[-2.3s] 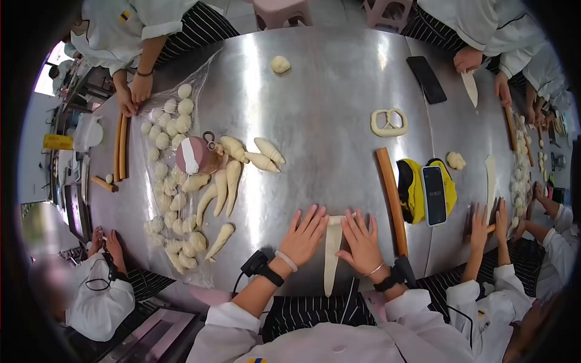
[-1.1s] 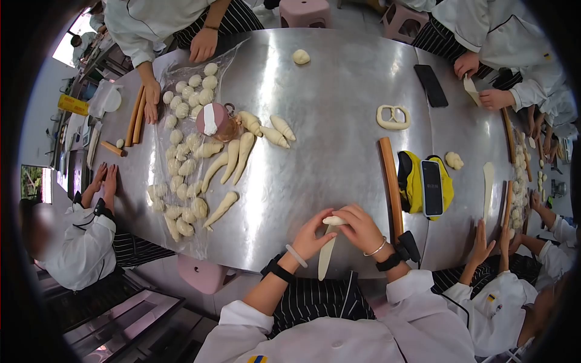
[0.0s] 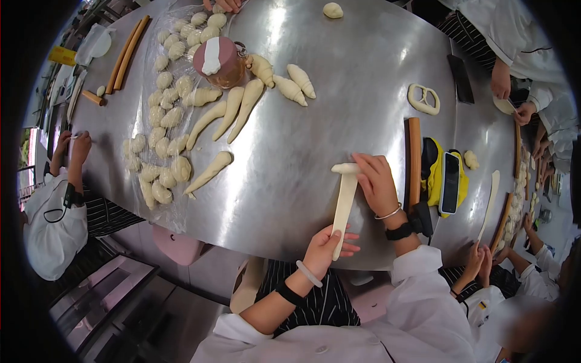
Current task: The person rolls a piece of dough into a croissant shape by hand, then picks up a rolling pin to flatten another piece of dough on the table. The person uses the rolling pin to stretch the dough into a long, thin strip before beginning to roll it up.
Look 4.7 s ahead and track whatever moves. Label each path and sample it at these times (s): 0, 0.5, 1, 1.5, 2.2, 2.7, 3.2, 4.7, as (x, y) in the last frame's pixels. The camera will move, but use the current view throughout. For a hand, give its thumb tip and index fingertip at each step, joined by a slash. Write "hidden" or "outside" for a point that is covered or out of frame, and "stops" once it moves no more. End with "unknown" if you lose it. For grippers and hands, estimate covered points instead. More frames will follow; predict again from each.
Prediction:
pale dough piece (strip / croissant): (346, 192) (347, 194) (344, 188) (344, 192) (341, 200) (342, 207) (342, 205) (335, 217)
left hand: (340, 229)/(349, 226) (343, 232)/(353, 228) (340, 234)/(350, 231) (340, 237)/(351, 233) (337, 241)/(348, 238) (340, 243)/(351, 240) (341, 247)/(352, 243) (329, 256)/(340, 251)
right hand: (355, 174)/(354, 158) (349, 175)/(346, 164) (348, 166)/(348, 153) (342, 142)/(345, 121) (339, 158)/(341, 135) (355, 170)/(352, 157) (348, 193)/(344, 181) (342, 216)/(340, 201)

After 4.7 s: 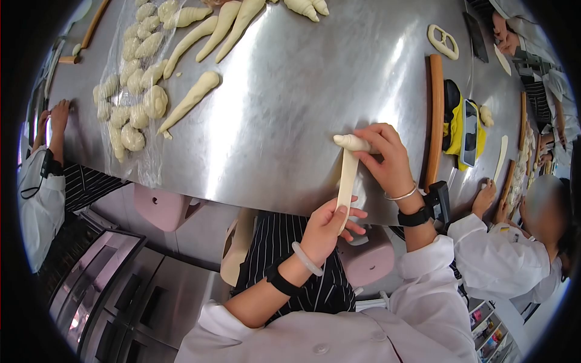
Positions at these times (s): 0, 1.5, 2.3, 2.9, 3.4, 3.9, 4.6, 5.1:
pale dough piece (strip / croissant): (351, 154) (344, 166) (336, 177) (332, 184) (331, 188) (338, 150) (333, 147) (332, 153)
left hand: (345, 205)/(356, 199) (338, 214)/(348, 210) (329, 221)/(341, 224) (322, 227)/(332, 230) (321, 229)/(331, 233) (326, 205)/(337, 211) (324, 194)/(335, 197) (324, 202)/(328, 219)
right hand: (360, 154)/(359, 134) (359, 167)/(355, 150) (348, 182)/(347, 167) (341, 192)/(337, 172) (340, 197)/(340, 174) (347, 158)/(346, 136) (342, 148)/(342, 131) (338, 162)/(338, 143)

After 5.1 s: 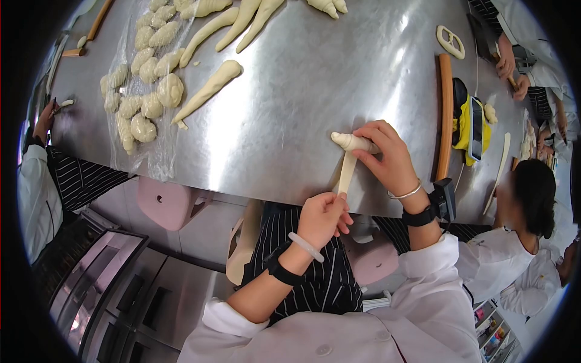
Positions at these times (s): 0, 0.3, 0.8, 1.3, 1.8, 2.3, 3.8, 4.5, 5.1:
pale dough piece (strip / croissant): (352, 145) (351, 148) (347, 161) (343, 169) (338, 181) (336, 190) (332, 50) (302, 13) (308, 14)
long tapered dough piece: (210, 89) (210, 89) (210, 89) (210, 89) (210, 89) (210, 89) (210, 89) (210, 89) (224, 70)
left hand: (344, 194)/(347, 211) (341, 197)/(347, 212) (340, 202)/(346, 215) (337, 201)/(346, 211) (336, 204)/(343, 214) (334, 207)/(344, 213) (321, 178)/(318, 144) (237, 167)/(248, 161) (225, 77)/(222, 60)
right hand: (358, 153)/(359, 135) (359, 154)/(360, 138) (353, 169)/(356, 150) (353, 174)/(355, 159) (348, 189)/(350, 173) (346, 199)/(348, 182) (324, 71)/(336, 40) (301, 27)/(316, 8) (363, 79)/(364, 76)

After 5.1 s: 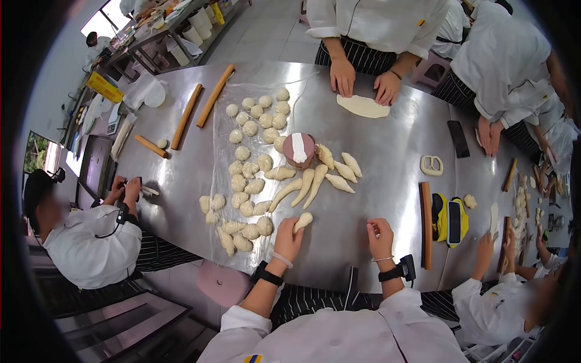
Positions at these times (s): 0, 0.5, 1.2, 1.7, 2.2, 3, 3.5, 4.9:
long tapered dough piece: (300, 223) (399, 213) (400, 216) (404, 219) (408, 214) (401, 200) (410, 204) (402, 204)
wooden rolling pin: (427, 225) (427, 225) (421, 223) (422, 239) (423, 219) (408, 181) (406, 180) (393, 200)
left hand: (301, 227)/(299, 218) (398, 220)/(394, 203) (403, 200)/(402, 194) (413, 205)/(414, 184) (401, 193)/(398, 173) (394, 172)/(393, 152) (402, 173)/(412, 162) (379, 220)/(372, 211)
right hand: (369, 225)/(370, 222) (402, 229)/(399, 218) (428, 246)/(437, 243) (418, 266)/(423, 266) (433, 241)/(439, 234) (416, 158)/(421, 145) (415, 206)/(421, 192) (405, 189)/(402, 175)

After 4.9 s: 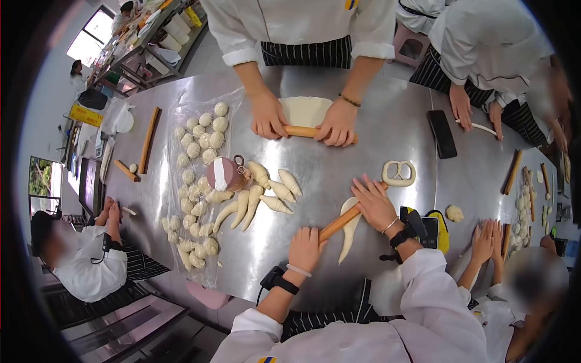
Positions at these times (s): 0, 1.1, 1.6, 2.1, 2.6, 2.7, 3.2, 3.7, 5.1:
wooden rolling pin: (343, 220) (357, 213) (356, 230) (356, 227) (353, 223) (356, 243) (353, 260) (352, 259) (351, 254)
left hand: (326, 243)/(316, 233) (349, 245)/(340, 239) (344, 251)/(349, 260) (343, 259)/(348, 267) (342, 269)/(347, 277) (342, 271)/(347, 278) (337, 281)/(342, 288) (336, 281)/(341, 286) (335, 298)/(339, 306)
right hand: (357, 207)/(353, 191) (356, 221)/(357, 207) (349, 218)/(359, 196) (347, 210)/(360, 189) (345, 210)/(363, 189) (343, 242)/(357, 221) (340, 280)/(355, 260) (361, 271)/(360, 258) (344, 249)/(360, 233)

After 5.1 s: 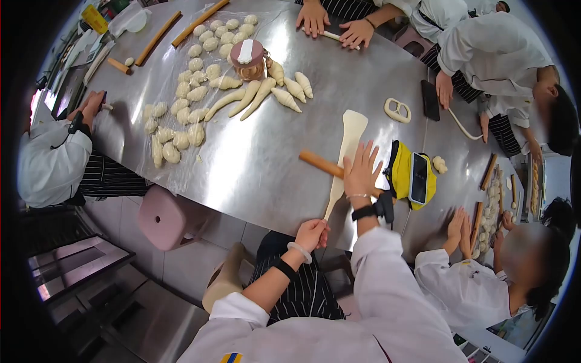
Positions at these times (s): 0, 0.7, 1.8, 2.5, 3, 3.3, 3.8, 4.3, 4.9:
long tapered dough piece: (346, 154) (345, 162) (342, 166) (340, 163) (340, 163) (340, 163) (336, 165) (340, 167) (339, 172)
wooden rolling pin: (346, 175) (338, 214) (330, 241) (362, 156) (359, 161) (384, 168) (390, 153) stops
left hand: (325, 220)/(328, 230) (321, 226)/(323, 238) (314, 243)/(315, 252) (322, 203)/(305, 208) (392, 149)/(397, 127) (365, 123)/(371, 103) (352, 123)/(357, 109) (350, 128)/(356, 110) (350, 134)/(356, 113)
right hand: (345, 159)/(364, 143) (323, 238)/(333, 219) (319, 244)/(325, 226) (364, 178)/(374, 163) (367, 190)/(381, 175) (385, 193)/(396, 181) (357, 118)/(370, 106) (355, 132)/(364, 116) (351, 136)/(363, 115)

